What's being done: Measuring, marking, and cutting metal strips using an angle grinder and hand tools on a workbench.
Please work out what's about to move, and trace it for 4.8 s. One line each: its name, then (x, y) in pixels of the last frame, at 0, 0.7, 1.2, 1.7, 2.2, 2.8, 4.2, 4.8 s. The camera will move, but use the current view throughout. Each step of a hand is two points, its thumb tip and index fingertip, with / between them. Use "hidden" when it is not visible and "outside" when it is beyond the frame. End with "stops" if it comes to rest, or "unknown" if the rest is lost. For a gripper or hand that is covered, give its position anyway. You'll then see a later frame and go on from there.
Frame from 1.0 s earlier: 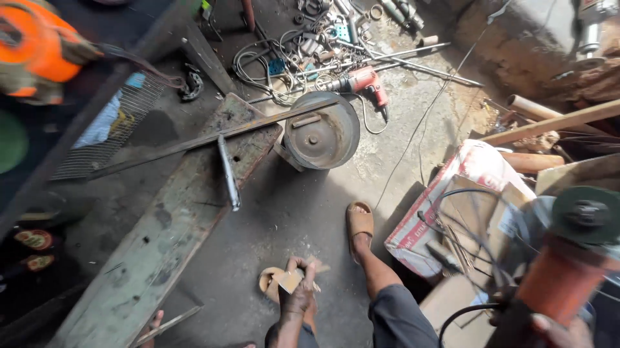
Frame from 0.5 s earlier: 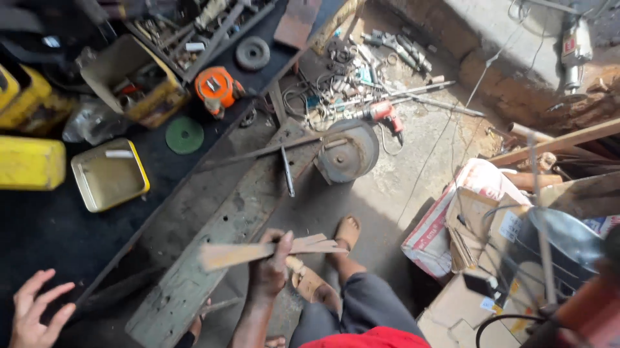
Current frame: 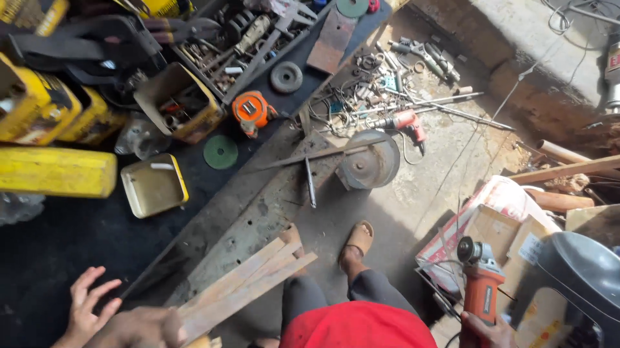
orange angle grinder: (481, 290) (446, 295) (420, 284) (406, 279) (399, 269) (401, 257) (400, 275) (392, 288)
bundle of flat metal strips: (235, 288) (185, 260) (200, 249) (192, 239) (205, 234) (236, 199) (248, 221) (245, 262)
left hand: (118, 300)/(116, 282) (219, 238)/(208, 246) (231, 228)/(226, 235) (223, 222)/(219, 228) (250, 215)/(239, 221) (267, 194)/(256, 212) (259, 222)/(253, 229) (256, 221)/(253, 240)
right hand: (464, 314)/(473, 317) (426, 320)/(437, 318) (401, 306)/(409, 309) (389, 298)/(399, 298) (382, 291)/(392, 290) (382, 279)/(392, 272) (383, 293)/(394, 297) (375, 301)/(392, 301)

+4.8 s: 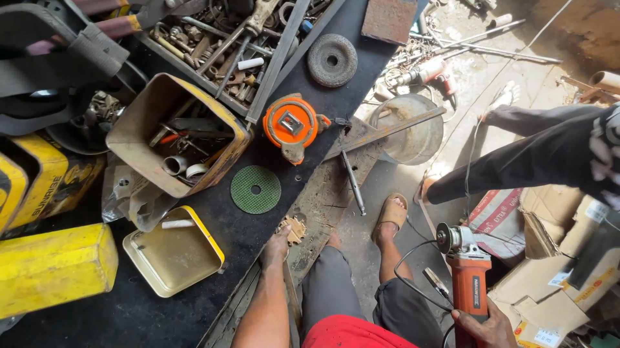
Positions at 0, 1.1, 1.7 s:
orange angle grinder: (469, 286) (521, 286) (510, 275)
bundle of flat metal strips: (287, 271) (300, 270) (313, 218)
left hand: (289, 223)/(289, 242) (299, 240)/(298, 240) (324, 259)/(310, 259)
right hand: (454, 307)/(468, 299) (511, 310)/(522, 298) (510, 309)/(520, 285)

